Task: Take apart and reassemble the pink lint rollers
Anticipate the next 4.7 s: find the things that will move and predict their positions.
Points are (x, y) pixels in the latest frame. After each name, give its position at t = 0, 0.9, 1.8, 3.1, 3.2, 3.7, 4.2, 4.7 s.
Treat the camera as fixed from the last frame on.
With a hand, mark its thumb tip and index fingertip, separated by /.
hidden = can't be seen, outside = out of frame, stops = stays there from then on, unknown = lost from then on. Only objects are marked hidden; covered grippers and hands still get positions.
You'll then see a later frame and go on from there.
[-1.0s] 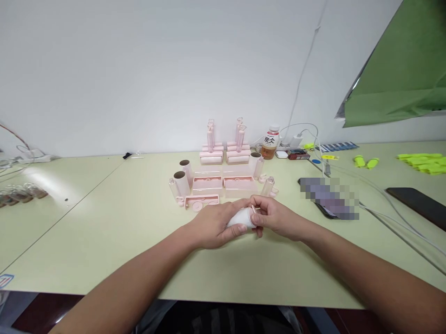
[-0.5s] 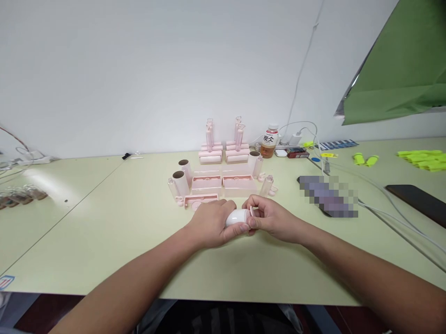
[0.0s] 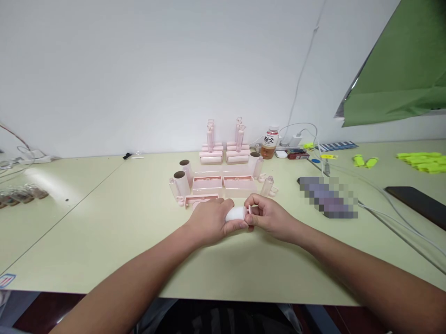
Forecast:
pink lint roller head with white roll: (234, 214) (234, 206) (222, 204) (229, 211) (226, 206) (212, 195) (215, 199) (217, 201)
clear pink handle tube: (267, 186) (267, 186) (254, 206) (251, 209) (257, 203) (244, 191) (248, 197) (250, 200)
pink handle cap with loop: (275, 191) (275, 191) (275, 191) (275, 191) (275, 190) (275, 185) (271, 198) (274, 200)
left hand: (248, 224)/(229, 217) (246, 213)/(229, 210) (227, 197)/(227, 198) (239, 208)/(232, 200) (235, 203)/(229, 197) (218, 190)/(218, 187) (222, 194)/(222, 193) (225, 196)/(222, 193)
right hand: (243, 219)/(248, 213) (252, 201)/(252, 199) (250, 214)/(253, 209) (248, 211)/(242, 208) (263, 186)/(257, 189) (268, 181)/(270, 186) (268, 195)/(275, 196) (269, 184)/(268, 195)

